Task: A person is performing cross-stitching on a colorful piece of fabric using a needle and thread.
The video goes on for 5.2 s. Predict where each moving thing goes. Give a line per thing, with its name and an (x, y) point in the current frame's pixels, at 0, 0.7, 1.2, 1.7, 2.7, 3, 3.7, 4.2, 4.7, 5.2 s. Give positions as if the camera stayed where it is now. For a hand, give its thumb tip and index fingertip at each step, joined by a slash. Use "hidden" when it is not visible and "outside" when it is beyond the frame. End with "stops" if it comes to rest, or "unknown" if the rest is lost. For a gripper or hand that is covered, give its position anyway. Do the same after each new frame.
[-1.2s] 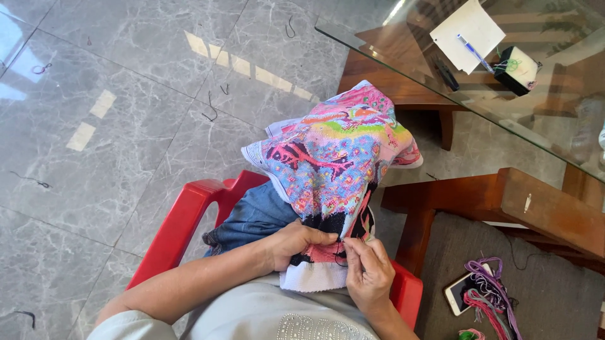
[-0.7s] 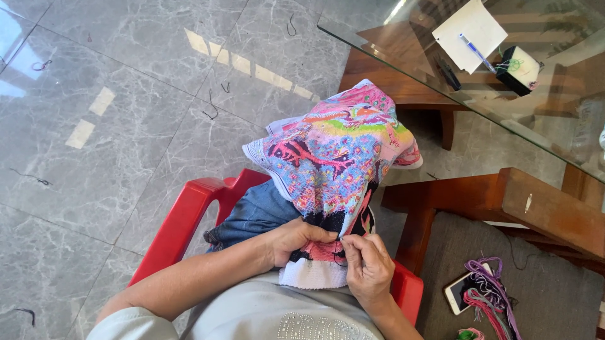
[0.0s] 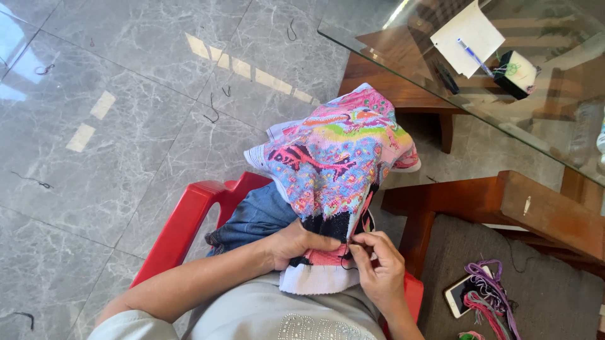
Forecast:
needle with black thread: (347, 244) (341, 237) (483, 138) (366, 230) (356, 238) (349, 238) (346, 238) (345, 239) stops
left hand: (340, 247)/(346, 233) (341, 257)/(345, 231) (332, 254)/(342, 232) (333, 227)/(342, 229) (343, 255)/(352, 229) (337, 256)/(345, 237) (337, 242)/(346, 232) stops
right hand: (354, 244)/(354, 241) (349, 231)/(348, 234) (551, 135)/(546, 139) (376, 236)/(372, 230) (362, 241)/(360, 239) (357, 246)/(353, 238) (356, 244)/(354, 235) (359, 242)/(351, 234) (353, 238)/(350, 233) (348, 237)/(345, 231)

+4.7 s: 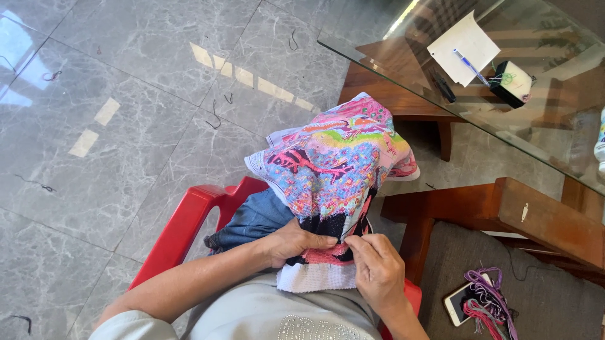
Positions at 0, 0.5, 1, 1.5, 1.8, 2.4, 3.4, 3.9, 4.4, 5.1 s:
needle with black thread: (342, 242) (340, 242) (341, 244) (340, 243) (336, 232) (327, 216) (452, 276) (405, 254) (349, 244) (349, 244)
left hand: (336, 243)/(339, 229) (334, 243)/(338, 232) (335, 243)/(341, 229) (333, 243)/(339, 234) (322, 234)/(331, 234) (319, 229)/(332, 217) (334, 260)/(346, 230) (342, 253)/(348, 228) (339, 245)/(345, 233) (342, 244)/(345, 228)
right hand: (352, 243)/(349, 238) (347, 242)/(344, 236) (347, 245)/(347, 241) (344, 245)/(344, 243) (344, 236)/(342, 233) (335, 216)/(337, 222) (518, 286)/(522, 286) (432, 261)/(433, 254) (355, 249)/(353, 241) (359, 248)/(352, 241)

